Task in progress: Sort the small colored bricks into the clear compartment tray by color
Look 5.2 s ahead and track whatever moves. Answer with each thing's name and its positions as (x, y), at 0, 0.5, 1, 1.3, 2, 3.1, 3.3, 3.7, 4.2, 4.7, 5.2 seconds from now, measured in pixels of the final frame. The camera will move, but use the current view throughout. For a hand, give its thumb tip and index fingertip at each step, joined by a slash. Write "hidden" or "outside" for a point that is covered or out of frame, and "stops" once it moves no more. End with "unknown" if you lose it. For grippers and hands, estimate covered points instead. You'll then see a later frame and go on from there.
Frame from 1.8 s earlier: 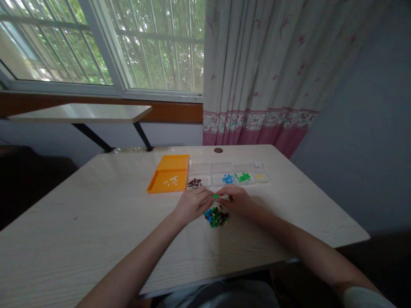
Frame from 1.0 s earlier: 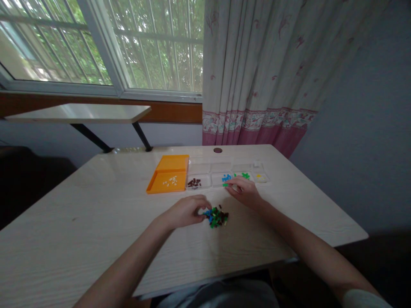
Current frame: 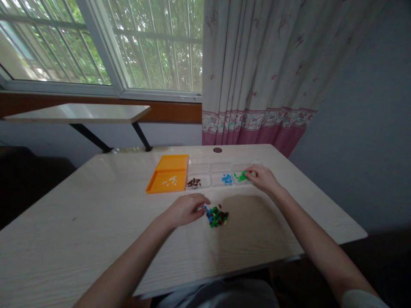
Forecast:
small blue brick: (205, 208) (207, 208) (208, 202) (210, 200) (213, 200) (230, 180) hidden hidden hidden hidden hidden
small blue brick: hidden hidden hidden hidden hidden hidden hidden (210, 198) (213, 201) (224, 187) (230, 181)
left hand: (203, 210)/(209, 205) (202, 209)/(208, 209) (204, 206)/(210, 203) (208, 201)/(210, 199) (211, 202)/(212, 200) (203, 210)/(206, 213) (204, 207)/(207, 209) (210, 199)/(208, 199) (213, 202)/(210, 203) (205, 205)/(205, 206) (200, 210)/(202, 213)
right hand: (246, 174)/(245, 172) (246, 173)/(243, 170) (223, 224)/(229, 214) (217, 211)/(219, 207) (214, 204)/(214, 200) (231, 183)/(230, 181) (233, 179)/(231, 177) (224, 190)/(222, 189) (217, 203)/(215, 201) (226, 189)/(225, 189) (233, 183)/(230, 182)

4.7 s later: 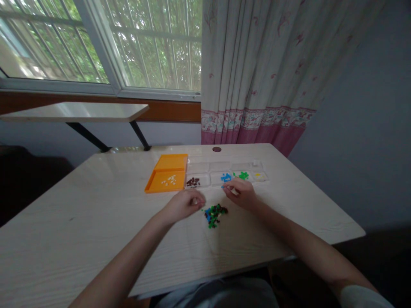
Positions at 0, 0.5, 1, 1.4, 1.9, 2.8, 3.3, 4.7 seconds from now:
small blue brick: (223, 187) (229, 181) hidden hidden hidden hidden hidden hidden
small blue brick: hidden hidden hidden (211, 198) (213, 198) (226, 184) (229, 182) hidden
left hand: (204, 204)/(204, 206) (199, 210)/(201, 212) (197, 209)/(200, 212) (208, 198)/(210, 199) (211, 198)/(212, 200) (206, 210)/(208, 211) (205, 207)/(207, 209) (214, 199)/(209, 197)
right hand: (226, 189)/(224, 188) (232, 182)/(230, 181) (233, 176)/(232, 175) (221, 192)/(219, 191) (217, 201)/(214, 200) (229, 185)/(227, 185) (232, 183)/(230, 183) (215, 201)/(212, 197)

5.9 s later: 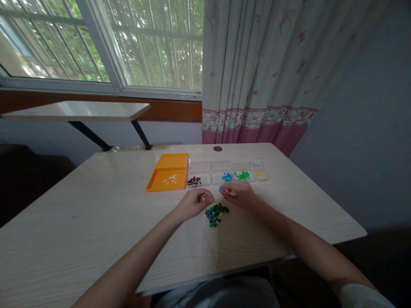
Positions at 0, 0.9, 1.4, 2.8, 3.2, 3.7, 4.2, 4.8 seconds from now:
small blue brick: (220, 189) (230, 175) hidden hidden hidden hidden hidden hidden
light green brick: hidden hidden (211, 191) (227, 182) (240, 171) hidden hidden hidden
left hand: (214, 200)/(213, 202) (213, 206)/(215, 208) (212, 190)/(211, 190) (210, 205)/(213, 207) (210, 204)/(212, 207) (209, 197)/(210, 200) (211, 194)/(212, 198) (212, 196)/(213, 200)
right hand: (222, 192)/(221, 190) (232, 177)/(230, 174) (221, 190)/(218, 188) (229, 184)/(226, 182) (242, 172)/(240, 170) (244, 172)/(243, 170) (228, 185)/(226, 185) (217, 201)/(216, 198)

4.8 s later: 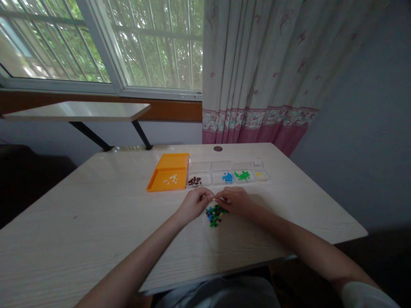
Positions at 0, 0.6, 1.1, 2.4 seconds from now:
small white brick: (214, 198) (215, 196) (210, 191) (166, 178)
left hand: (213, 196)/(213, 200) (214, 198)/(215, 195) (208, 193)/(209, 192) (166, 179)/(164, 181)

